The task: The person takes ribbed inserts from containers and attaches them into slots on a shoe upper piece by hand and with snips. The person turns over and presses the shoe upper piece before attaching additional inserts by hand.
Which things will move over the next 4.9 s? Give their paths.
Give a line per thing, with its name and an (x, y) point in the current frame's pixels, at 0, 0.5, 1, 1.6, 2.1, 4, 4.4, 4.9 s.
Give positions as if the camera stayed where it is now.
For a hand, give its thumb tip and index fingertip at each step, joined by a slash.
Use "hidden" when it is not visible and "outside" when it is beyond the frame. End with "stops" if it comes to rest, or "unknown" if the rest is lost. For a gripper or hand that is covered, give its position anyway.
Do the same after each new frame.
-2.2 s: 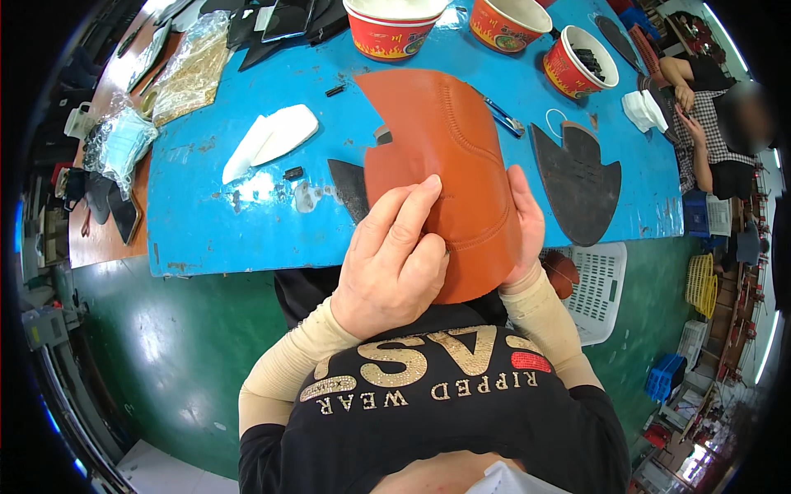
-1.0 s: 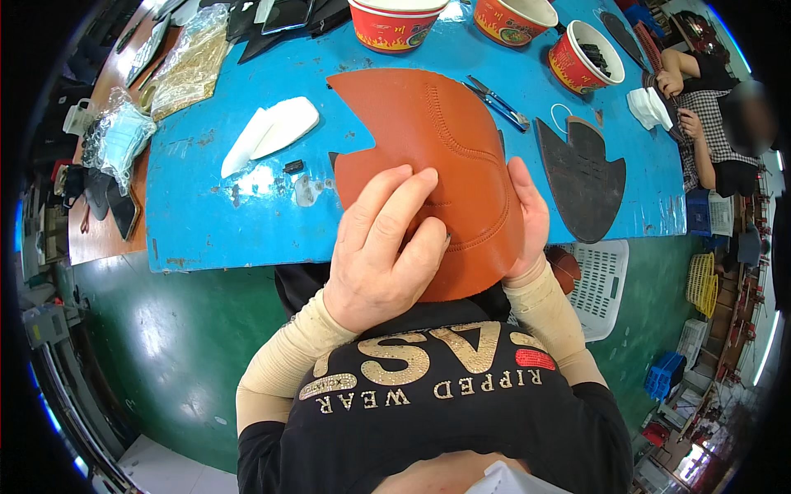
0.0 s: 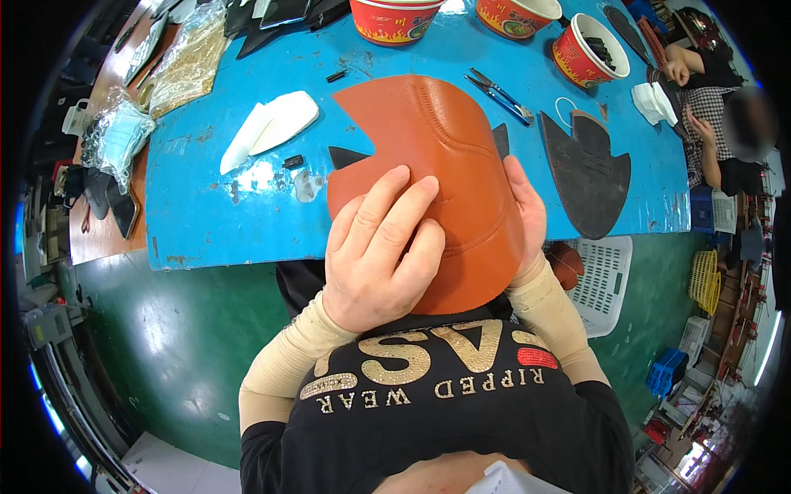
brown leather shoe upper with black lining: (442, 185) (442, 184) (443, 184) (442, 184) (435, 181) (440, 187) (425, 182) (431, 193)
left hand: (419, 233)/(426, 221) (419, 236)/(428, 222) (426, 231)/(426, 227) (420, 228)/(421, 224) (415, 218)/(415, 213) (415, 241)/(417, 237) (416, 251)/(424, 243) (416, 256)/(425, 247)

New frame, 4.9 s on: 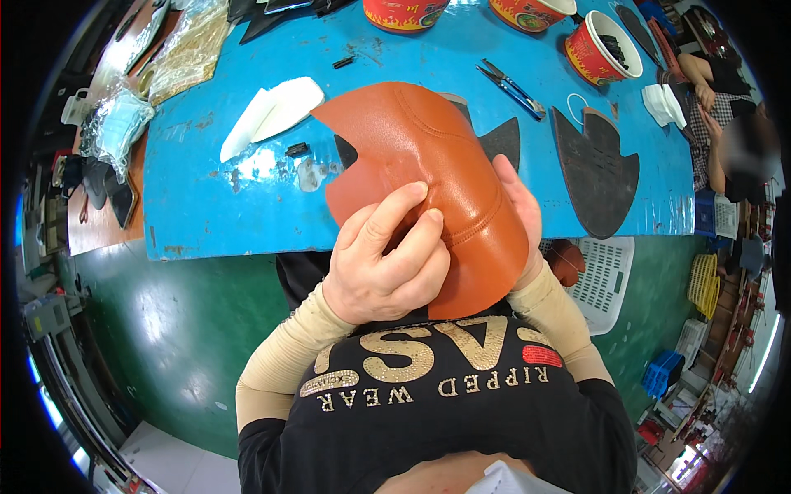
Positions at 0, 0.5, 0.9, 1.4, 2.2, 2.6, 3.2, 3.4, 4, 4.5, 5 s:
brown leather shoe upper with black lining: (441, 185) (443, 173) (445, 162) (470, 174) (589, 106) (451, 156) (441, 168) (436, 161) (431, 159) (439, 162) (439, 162)
small black ribbed insert strip: hidden hidden hidden (389, 173) (333, 189) (314, 195) hidden hidden hidden (428, 228) (429, 206)
left hand: (423, 249)/(434, 241) (420, 239)/(422, 235) (419, 232)/(421, 228) (391, 188)/(395, 172) (328, 195)/(342, 178) (303, 197)/(318, 183) (405, 218)/(412, 203) (416, 215)/(422, 201) (405, 215)/(414, 204) (425, 237)/(431, 221) (419, 219)/(434, 204)

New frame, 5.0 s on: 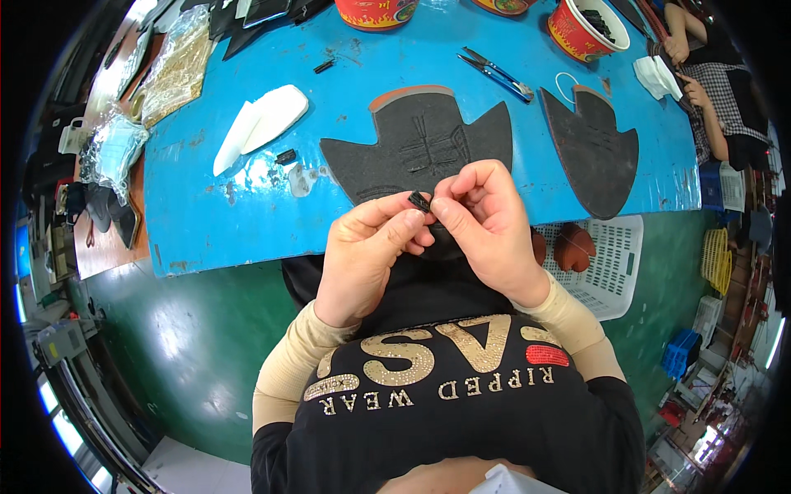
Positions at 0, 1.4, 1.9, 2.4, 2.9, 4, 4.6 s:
brown leather shoe upper with black lining: (423, 154) (423, 154) (423, 154) (429, 159) (422, 157) (430, 140) (424, 156)
small black ribbed insert strip: (419, 201) (273, 184) stops
small black ribbed insert block: (285, 157) (362, 179) (429, 216) (430, 210) hidden hidden (420, 221)
left hand: (410, 216)/(424, 199) (367, 189)/(371, 171) (428, 227)/(430, 211) (418, 218)/(423, 202) (425, 224)/(428, 207) (435, 200)/(443, 180) (428, 237)/(425, 216)
right hand: (439, 208)/(451, 190) (385, 182)/(386, 180) (444, 222)/(445, 220) (467, 149)/(471, 141) (457, 151)/(459, 146) (473, 169)/(460, 148) (441, 231)/(448, 213)

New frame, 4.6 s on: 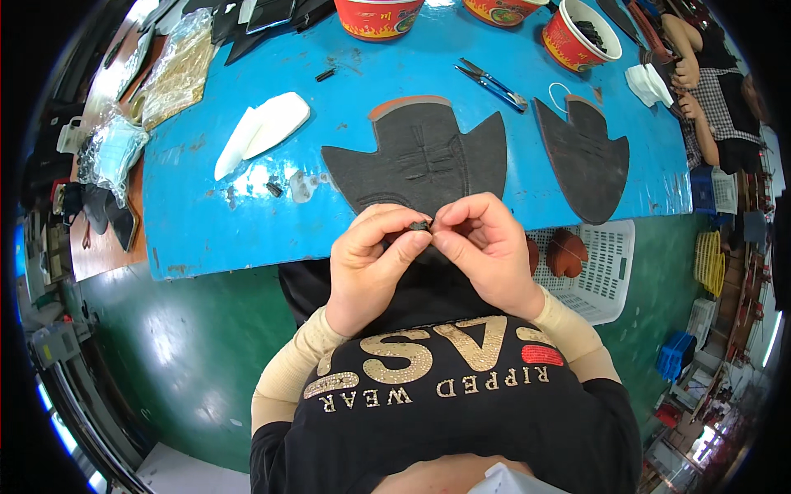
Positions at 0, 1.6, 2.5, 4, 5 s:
small black ribbed insert block: (419, 226) (413, 220) hidden (421, 243) (433, 225)
left hand: (426, 242)/(423, 222) (401, 226)/(405, 211) (403, 220)/(407, 200) (428, 259)/(425, 233) (419, 233)/(424, 215)
right hand: (439, 236)/(445, 219) (434, 173)/(436, 166) (449, 188)/(431, 167) (435, 247)/(444, 232) (465, 155)/(457, 147)

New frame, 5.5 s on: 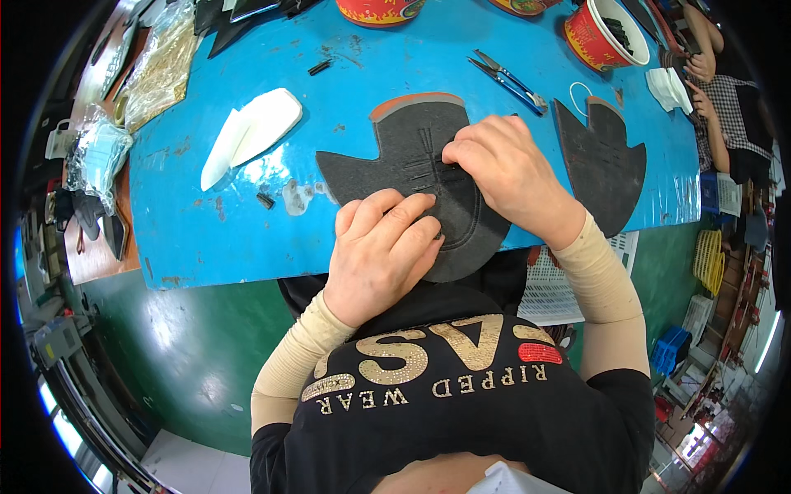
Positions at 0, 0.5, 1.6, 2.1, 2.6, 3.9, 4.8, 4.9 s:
brown leather shoe upper with black lining: (425, 173) (445, 169) (428, 168) (428, 168) (422, 175) (426, 175) stops
small black ribbed insert block: hidden hidden (426, 239) (428, 248) (408, 212) hidden (413, 220) (413, 220)
left hand: (424, 241)/(430, 227) (434, 205)/(436, 192) (431, 254)/(430, 230) (434, 260)/(429, 243) (399, 220)/(400, 203) (402, 210)/(409, 193) (399, 217)/(406, 208) (400, 218)/(408, 209)
right hand: (466, 167)/(456, 157) (490, 156)/(479, 135) (439, 249)/(455, 234) (448, 254)/(464, 235) (449, 159)/(460, 151) (459, 178)/(436, 160) (465, 175)/(446, 164) (463, 176)/(443, 165)

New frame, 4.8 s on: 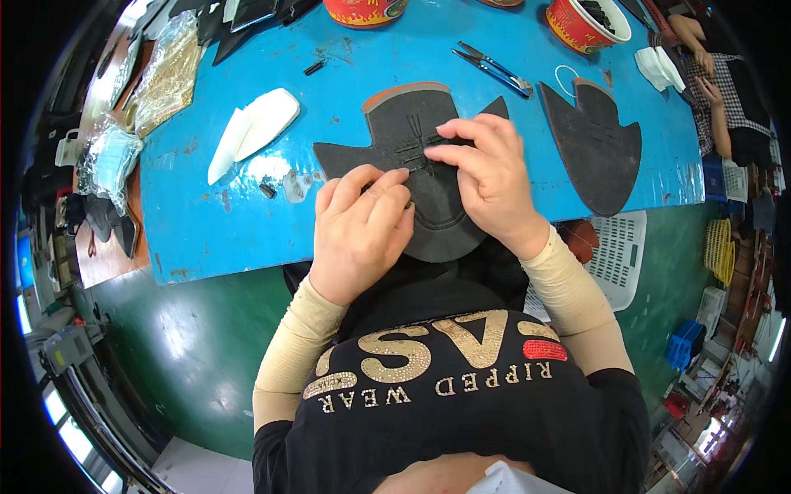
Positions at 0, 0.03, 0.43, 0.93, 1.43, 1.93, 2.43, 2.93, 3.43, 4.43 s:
brown leather shoe upper with black lining: (421, 164) (421, 164) (417, 152) (424, 162) (419, 156) (425, 163) (427, 160) (429, 147) (427, 152) (425, 169)
small black ribbed insert block: (409, 205) (409, 205) hidden hidden hidden (406, 209) (407, 216) hidden hidden (380, 217)
left hand: (396, 204)/(401, 193) (397, 205)/(403, 194) (401, 202)/(404, 186) (388, 206)/(394, 190) (406, 211)/(408, 198) (392, 208)/(397, 200) (396, 217)/(399, 209) (437, 203)/(441, 188) (433, 207)/(437, 192) (379, 220)/(382, 212)
right hand: (459, 161)/(438, 150) (456, 162)/(435, 151) (444, 171)/(425, 161) (467, 164)/(449, 155) (452, 185)/(430, 170) (480, 174)/(463, 152) (494, 158)/(485, 133) (475, 177)/(460, 158) (474, 174)/(460, 152) (496, 147)/(515, 111)

